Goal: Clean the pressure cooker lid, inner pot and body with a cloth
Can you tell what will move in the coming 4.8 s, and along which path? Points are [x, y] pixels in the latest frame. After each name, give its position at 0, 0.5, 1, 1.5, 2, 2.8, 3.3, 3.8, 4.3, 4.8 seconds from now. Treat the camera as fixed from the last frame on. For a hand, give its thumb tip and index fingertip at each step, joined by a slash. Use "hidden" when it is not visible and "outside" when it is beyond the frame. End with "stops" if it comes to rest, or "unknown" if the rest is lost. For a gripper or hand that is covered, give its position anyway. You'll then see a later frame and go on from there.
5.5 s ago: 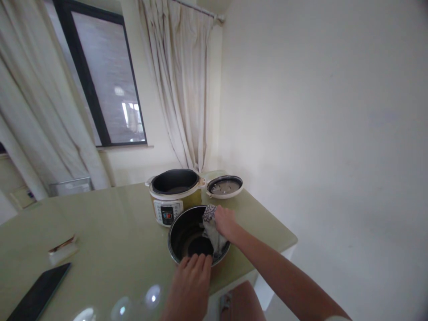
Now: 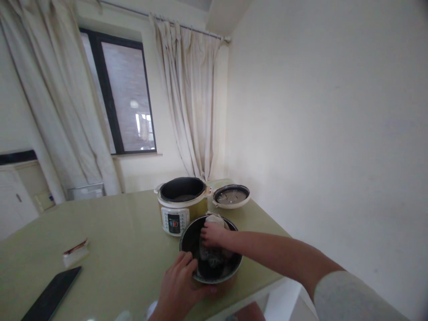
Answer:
beige and purple patterned cloth: [214, 243] [210, 263] [208, 264] [212, 246] [219, 219] [215, 216] [209, 217] [213, 214] [237, 219] [224, 210]
copper-colored inner pot with black lining: [211, 254] [208, 256] [210, 258] [210, 261] [208, 264] [209, 272] stops
left hand: [209, 286]/[196, 277] [208, 277]/[198, 275] [210, 280]/[201, 264] [204, 292]/[191, 279] [200, 280]/[196, 261] [208, 210]/[195, 199] [187, 207]/[177, 201] [185, 215]/[184, 211] [229, 212]/[216, 191] [213, 207]/[209, 197]
right hand: [209, 244]/[209, 248] [210, 263]/[214, 262] [206, 266]/[208, 268] [205, 249]/[206, 248] [223, 205]/[217, 204] [241, 208]/[221, 211] [238, 206]/[233, 196] [233, 177]/[230, 177] [222, 177]/[213, 173] [228, 177]/[218, 170]

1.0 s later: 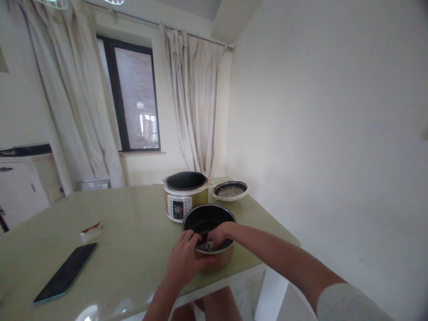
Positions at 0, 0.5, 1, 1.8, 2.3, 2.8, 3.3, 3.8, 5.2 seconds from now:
beige and purple patterned cloth: [207, 245] [211, 232] [218, 203] [215, 200] [210, 201] [214, 199] [234, 202] [223, 193] [215, 224]
left hand: [209, 255]/[201, 242] [203, 264]/[193, 253] [201, 252]/[197, 238] [209, 193]/[198, 185] [192, 189]/[183, 186] [190, 199]/[188, 197] [227, 195]/[217, 179] [214, 190]/[211, 184] [202, 211]/[202, 208]
right hand: [206, 247]/[207, 248] [205, 233]/[206, 233] [222, 190]/[218, 191] [238, 195]/[221, 198] [235, 193]/[231, 186] [232, 168]/[229, 168] [222, 166]/[215, 163] [227, 165]/[219, 160] [236, 219]/[234, 218]

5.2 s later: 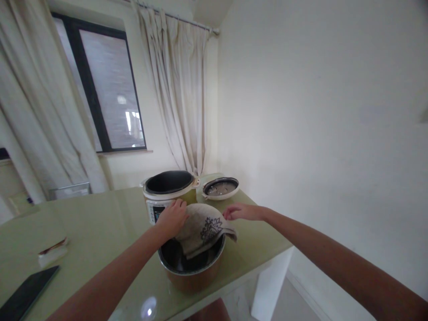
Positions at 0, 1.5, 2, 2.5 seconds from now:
left hand: [188, 215]/[188, 211] [215, 265]/[219, 263] [223, 270]/[223, 258] [211, 280]/[210, 260]
right hand: [226, 221]/[224, 220] [208, 228]/[205, 214] [207, 226]/[206, 214] [215, 225]/[215, 216]

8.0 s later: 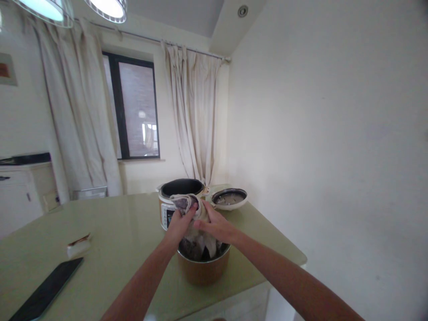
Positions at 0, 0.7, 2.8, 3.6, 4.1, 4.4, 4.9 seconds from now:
beige and purple patterned cloth: [197, 227] [211, 234] [225, 275] [232, 270] [212, 230] [219, 243] [221, 259]
copper-colored inner pot with black lining: [204, 256] [204, 256] [214, 244] [216, 247] [217, 257] [217, 254] [220, 254]
left hand: [198, 201]/[194, 203] [189, 252]/[190, 216] [202, 275]/[205, 266] [206, 275]/[202, 263] [219, 293]/[203, 272] [217, 292]/[203, 272] [217, 293]/[207, 272]
right hand: [192, 221]/[194, 200] [235, 239]/[219, 225] [213, 283]/[222, 265] [220, 261]/[227, 261] [209, 244]/[210, 245] [212, 245]/[215, 244] [204, 256]/[206, 259]

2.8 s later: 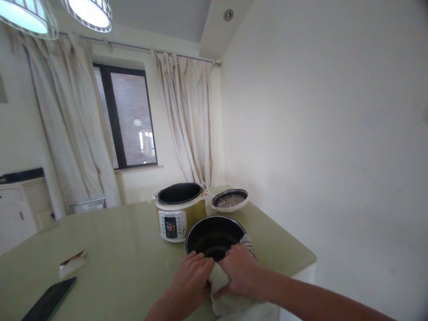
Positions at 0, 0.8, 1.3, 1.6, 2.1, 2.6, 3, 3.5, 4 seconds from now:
beige and purple patterned cloth: [231, 285] [237, 280] [213, 236] [222, 250] [225, 268] [239, 227] [268, 220] [267, 228] [268, 225]
copper-colored inner pot with black lining: [216, 251] [219, 255] [220, 266] [220, 263] [223, 263] [233, 251] [250, 232] stops
white and gold pressure cooker body: [181, 211] [181, 211] [181, 211] [181, 211] [181, 211] [181, 211] [181, 211] [183, 214] [178, 244]
left hand: [205, 288]/[209, 277] [210, 288]/[205, 274] [225, 307]/[207, 285] [223, 306]/[206, 285] [223, 307]/[211, 284] [223, 270]/[218, 243] [248, 254]/[239, 230] [189, 212]/[181, 206] [188, 244]/[179, 234]
right hand: [218, 296]/[226, 274] [224, 271]/[232, 269] [211, 252]/[213, 253] [214, 253]/[218, 252] [207, 266]/[209, 269] [246, 210]/[241, 213] [281, 200]/[271, 204] [280, 207]/[271, 211] [280, 204]/[274, 207]

